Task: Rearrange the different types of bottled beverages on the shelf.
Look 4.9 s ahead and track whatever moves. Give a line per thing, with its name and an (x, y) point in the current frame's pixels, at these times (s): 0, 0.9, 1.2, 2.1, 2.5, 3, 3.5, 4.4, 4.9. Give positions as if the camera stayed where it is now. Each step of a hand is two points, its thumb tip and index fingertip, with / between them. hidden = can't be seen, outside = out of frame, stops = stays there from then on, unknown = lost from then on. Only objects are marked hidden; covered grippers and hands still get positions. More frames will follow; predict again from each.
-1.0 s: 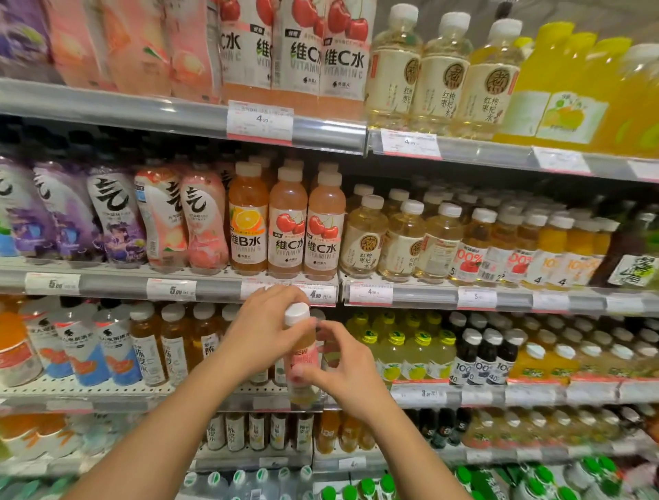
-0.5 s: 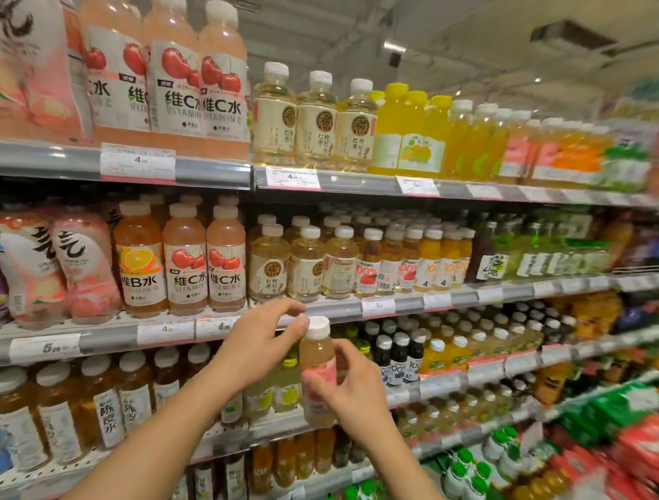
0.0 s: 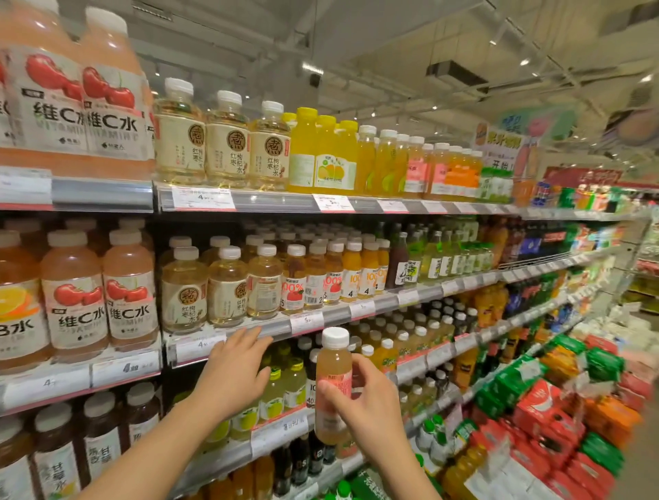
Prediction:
pink-label juice bottle with white cap: (334, 387) (435, 296) (468, 254) (461, 165) (445, 168) (433, 171) (434, 171) (443, 171) (443, 171)
left hand: (271, 364)/(271, 330) (394, 272)/(392, 249) (419, 239)/(418, 211) (409, 236)/(404, 215) (406, 240)/(402, 216) (407, 239)/(403, 216) (406, 239)/(403, 216) (411, 237)/(406, 213) (418, 247)/(410, 235)
right hand: (318, 384)/(332, 371) (415, 297)/(418, 288) (451, 251)/(448, 246) (454, 158)/(455, 159) (435, 161)/(440, 161) (424, 164)/(437, 161) (420, 186)/(437, 180) (420, 202)/(419, 194) (403, 239)/(402, 221)

